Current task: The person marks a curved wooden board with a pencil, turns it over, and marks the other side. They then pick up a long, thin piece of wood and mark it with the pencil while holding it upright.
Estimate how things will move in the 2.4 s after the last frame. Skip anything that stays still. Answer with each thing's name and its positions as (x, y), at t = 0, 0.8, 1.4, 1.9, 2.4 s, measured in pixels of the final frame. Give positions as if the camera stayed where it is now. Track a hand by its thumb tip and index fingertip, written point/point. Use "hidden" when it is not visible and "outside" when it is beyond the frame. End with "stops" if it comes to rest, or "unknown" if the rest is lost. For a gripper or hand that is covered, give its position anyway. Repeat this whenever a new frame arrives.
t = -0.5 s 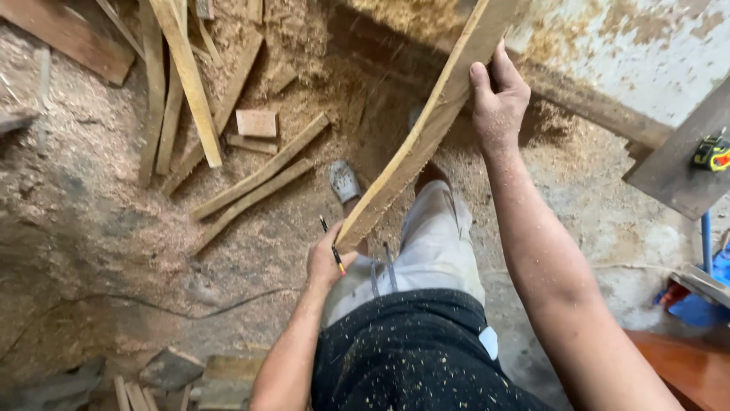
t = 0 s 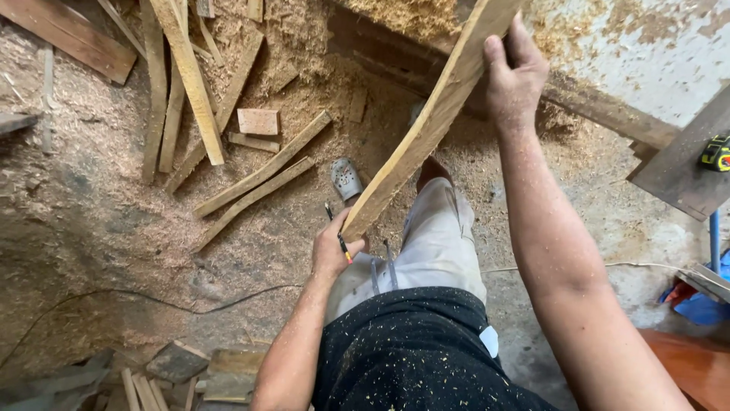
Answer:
curved wooden board: (436, 114) (428, 126) (435, 106) (445, 81) (451, 69)
black pencil with yellow and red end: (340, 236) (332, 250) (343, 218) (353, 199) (355, 188)
left hand: (359, 244)/(351, 208) (353, 256)/(340, 221) (366, 226)/(351, 189) (375, 204)/(362, 165) (379, 193)/(368, 154)
right hand: (490, 43)/(510, 11) (466, 80)/(491, 40) (506, 9)/outside outside outside

